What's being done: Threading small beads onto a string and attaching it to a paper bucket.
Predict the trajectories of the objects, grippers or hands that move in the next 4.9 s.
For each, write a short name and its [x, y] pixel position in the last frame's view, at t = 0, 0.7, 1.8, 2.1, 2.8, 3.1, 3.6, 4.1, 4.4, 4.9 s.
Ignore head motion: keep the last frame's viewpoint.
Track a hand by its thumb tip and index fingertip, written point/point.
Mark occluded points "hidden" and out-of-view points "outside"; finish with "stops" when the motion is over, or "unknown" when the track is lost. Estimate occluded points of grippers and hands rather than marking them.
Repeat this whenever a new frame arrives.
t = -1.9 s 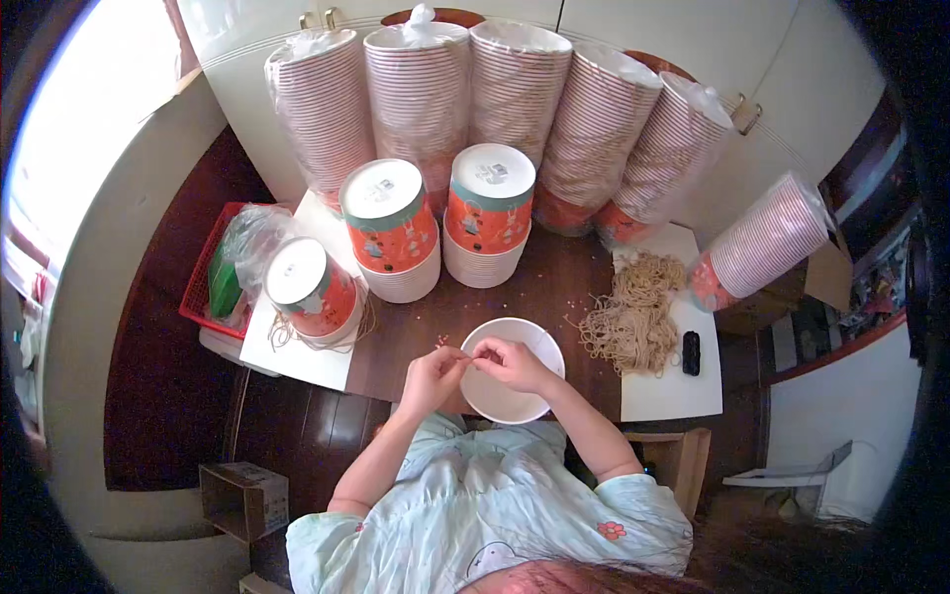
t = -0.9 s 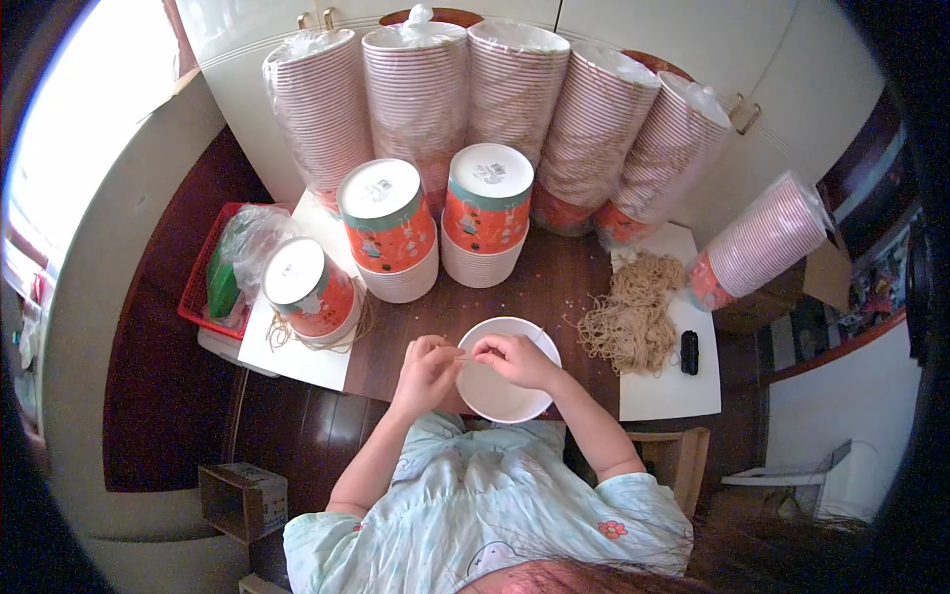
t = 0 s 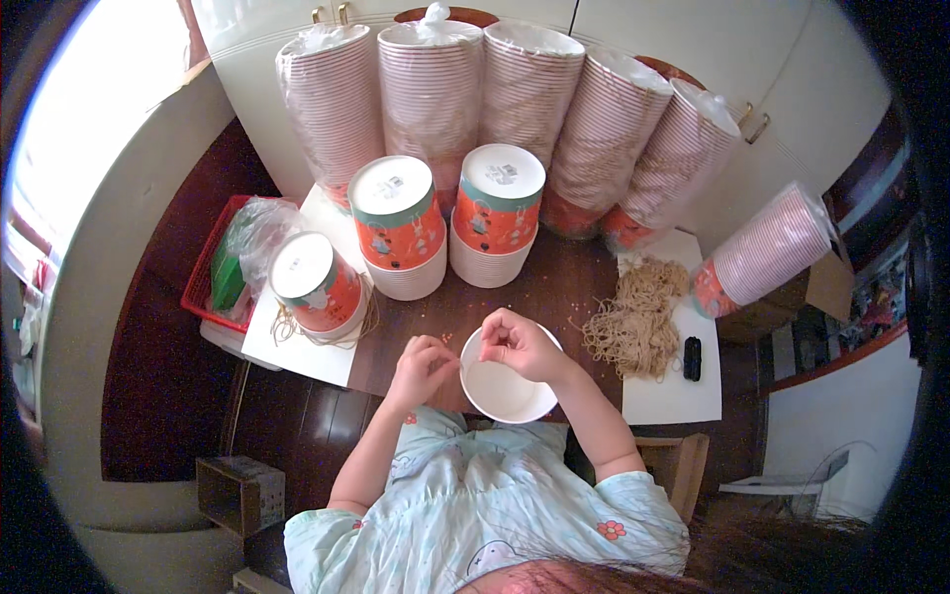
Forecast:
piece of tan twine: [471, 361] [469, 368] [490, 375] [572, 379] [562, 374] [509, 348] [553, 372] stops
left hand: [451, 364]/[448, 357] [457, 369]/[453, 365] [459, 372]/[458, 371] [457, 344]/[455, 342] [503, 332]/[498, 326] [472, 363]/[468, 351] [484, 393]/[475, 391] stops
right hand: [481, 352]/[485, 338] [475, 365]/[480, 354] [507, 371]/[503, 351] [668, 392]/[648, 393] [580, 368]/[566, 382] [508, 355]/[505, 348] [501, 364]/[500, 359] [494, 375]/[493, 373] stops

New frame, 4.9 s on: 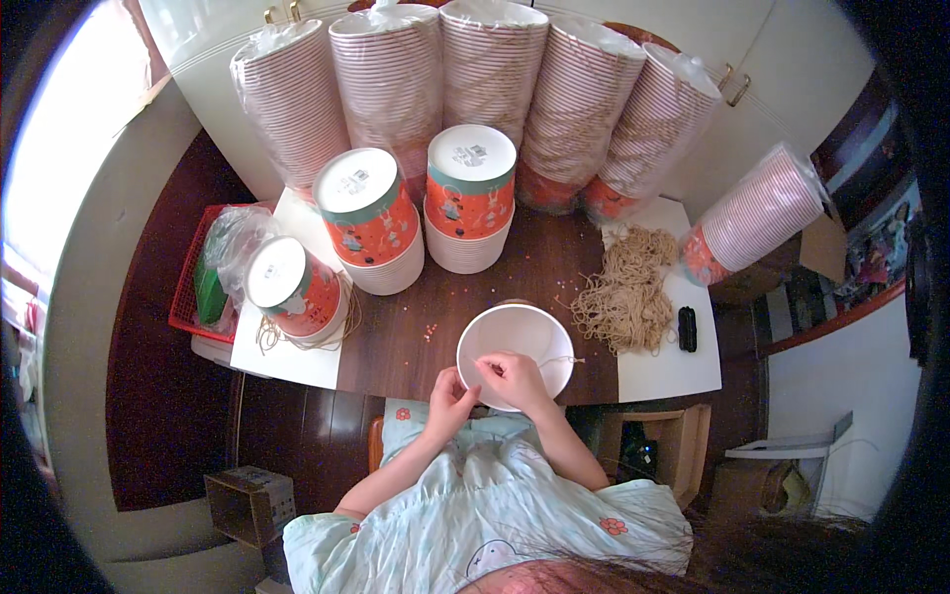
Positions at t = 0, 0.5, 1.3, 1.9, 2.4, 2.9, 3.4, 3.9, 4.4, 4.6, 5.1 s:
piece of tan twine: [545, 362] [547, 365] [538, 342] [486, 353] [485, 348] [465, 354] stops
left hand: [477, 387]/[470, 375] [488, 393]/[479, 390] [465, 370]/[461, 364] [464, 347]/[466, 336] [477, 357]/[479, 355] [457, 353]/[455, 350] [460, 353]/[456, 348] [447, 367]/[441, 356] [450, 359]/[450, 349] [459, 358]/[457, 352] [462, 362]/[462, 358]
right hand: [481, 365]/[480, 362] [479, 366]/[481, 364] [478, 364]/[478, 362] [492, 354]/[490, 344] [490, 359]/[484, 347] [473, 393]/[476, 385] [463, 363]/[470, 341] [469, 353]/[471, 336] [468, 356]/[470, 339] [468, 353]/[470, 337] [474, 352]/[475, 344]

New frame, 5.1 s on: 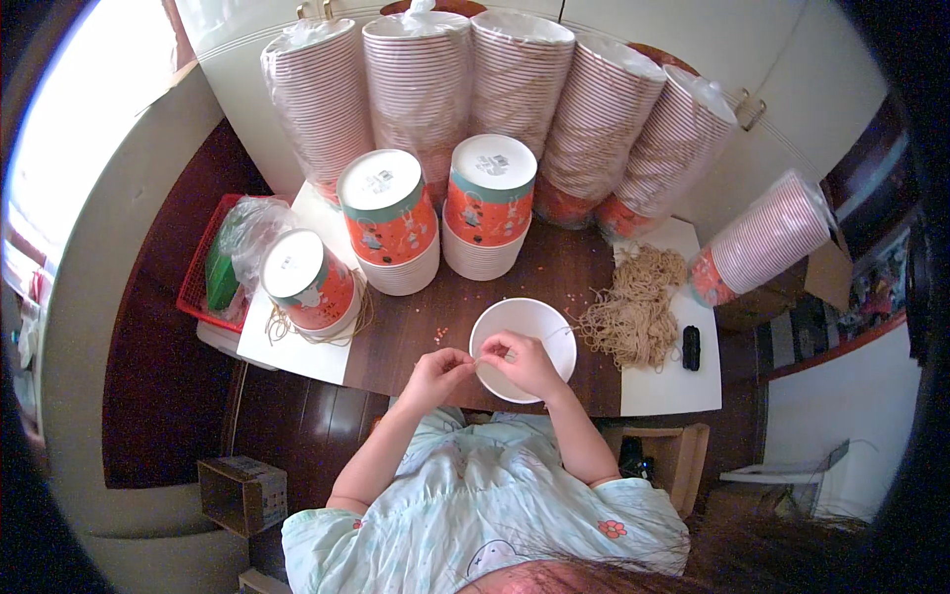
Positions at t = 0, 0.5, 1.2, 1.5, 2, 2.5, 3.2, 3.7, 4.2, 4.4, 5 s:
piece of tan twine: [479, 361] [480, 361] [481, 361] [491, 362] [486, 365] [485, 362] [486, 360] [502, 350] [498, 363] [501, 358] [530, 362]
right hand: [484, 357]/[485, 349] [481, 366]/[482, 360] [487, 359]/[487, 357] [488, 360]/[488, 358] [487, 362]/[486, 360] [487, 359]/[487, 358] [489, 357]/[490, 356] [509, 342]/[519, 326] [507, 361]/[512, 348] [511, 351]/[520, 340] [479, 392]/[483, 385]

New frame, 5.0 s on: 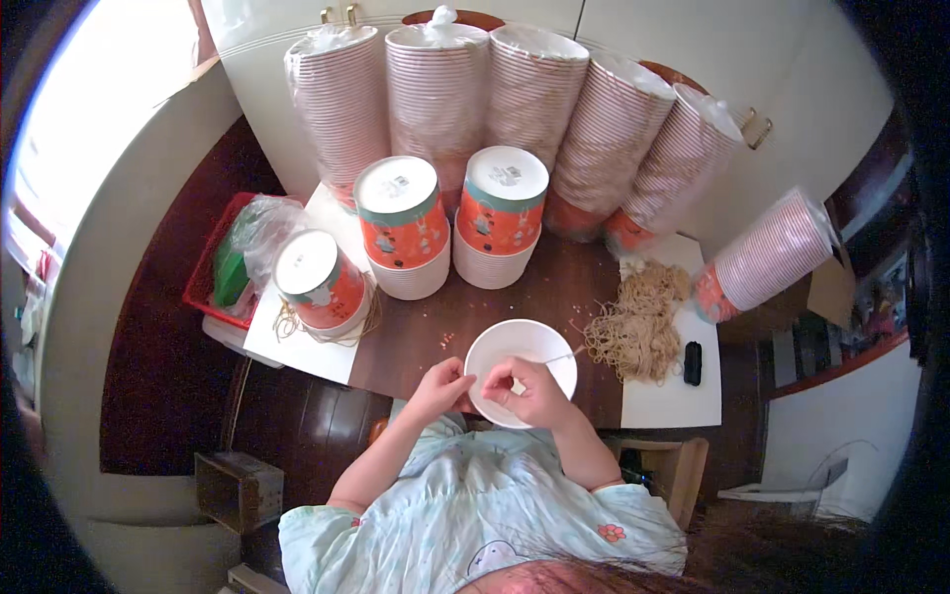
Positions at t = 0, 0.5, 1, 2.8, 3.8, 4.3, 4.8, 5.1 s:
orange paper bucket: [520, 373] [261, 249] [324, 272] stops
orange paper bucket: [401, 212] [401, 212] [401, 212] [401, 191] [504, 322] [492, 343] [496, 344] [503, 346]
piece of tan twine: [534, 367] [338, 340] [341, 335] hidden hidden hidden hidden hidden
piece of tan twine: hidden hidden hidden hidden hidden hidden [598, 315] [578, 292]
left hand: [473, 373]/[467, 380] [267, 309]/[260, 310] [296, 309]/[292, 307] [342, 222]/[327, 216] [450, 327]/[458, 320] [455, 351]/[450, 330] [447, 343]/[443, 315] [460, 346]/[455, 316]
right hand: [484, 394]/[488, 387] [358, 360]/[351, 355] [360, 360]/[345, 344] [500, 356]/[497, 343] [522, 368]/[567, 326] [565, 340]/[567, 334] [581, 319]/[581, 317] [553, 297]/[554, 294]

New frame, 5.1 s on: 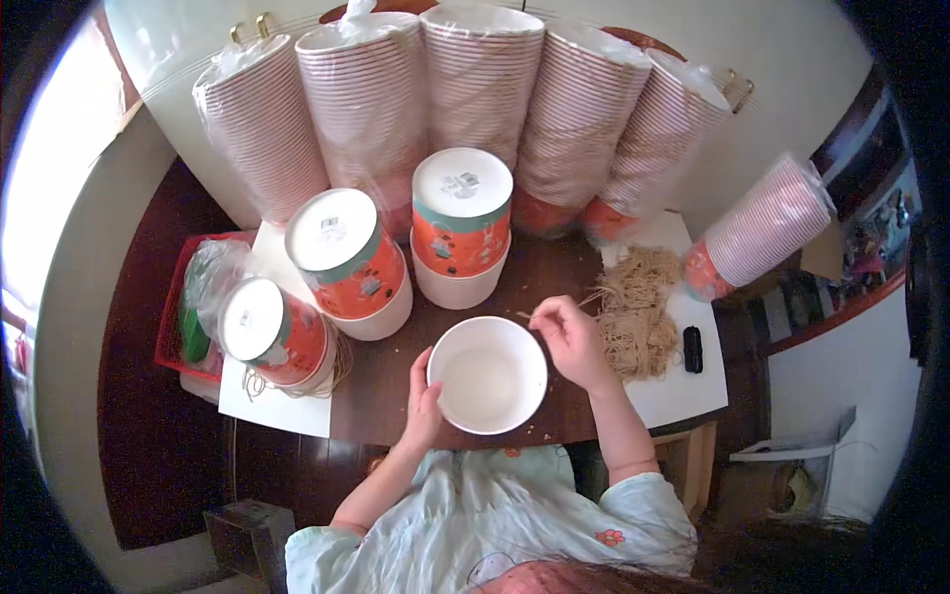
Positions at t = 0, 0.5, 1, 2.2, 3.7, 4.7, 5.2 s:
orange paper bucket: [487, 374] [500, 369] [511, 369] stops
piece of tan twine: [564, 310] [536, 330] [542, 329] [538, 333] [534, 333] [467, 361] [459, 364]
left hand: [439, 384]/[429, 348] [449, 379]/[441, 352] [462, 382]/[451, 356] [450, 379]/[452, 365] [439, 378]/[444, 372] [462, 373]/[460, 371] [447, 360]/[447, 364]
right hand: [535, 320]/[537, 316] [470, 352]/[467, 348] [468, 359]/[472, 357] [466, 368]/[467, 364] [463, 373]/[465, 368] [479, 364]/[470, 358] [470, 376]/[470, 368]

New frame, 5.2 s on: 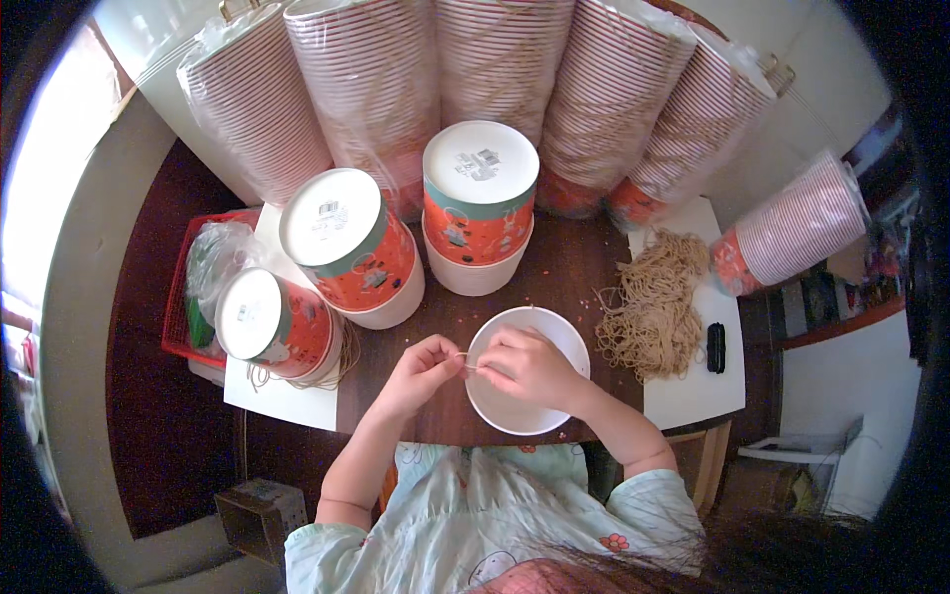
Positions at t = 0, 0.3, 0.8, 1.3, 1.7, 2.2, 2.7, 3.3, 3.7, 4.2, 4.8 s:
left hand: [461, 359]/[460, 362] [460, 364]/[457, 361] [458, 366]/[452, 353] [453, 373]/[451, 365] [453, 372]/[454, 363] [457, 370]/[455, 357] [455, 373]/[454, 347] [454, 376]/[451, 343] [468, 378]/[462, 364] [464, 372]/[461, 368] [454, 373]/[451, 362]
right hand: [485, 377]/[485, 370] [472, 393]/[476, 384] [476, 369]/[478, 363] [474, 369]/[478, 366] unknown

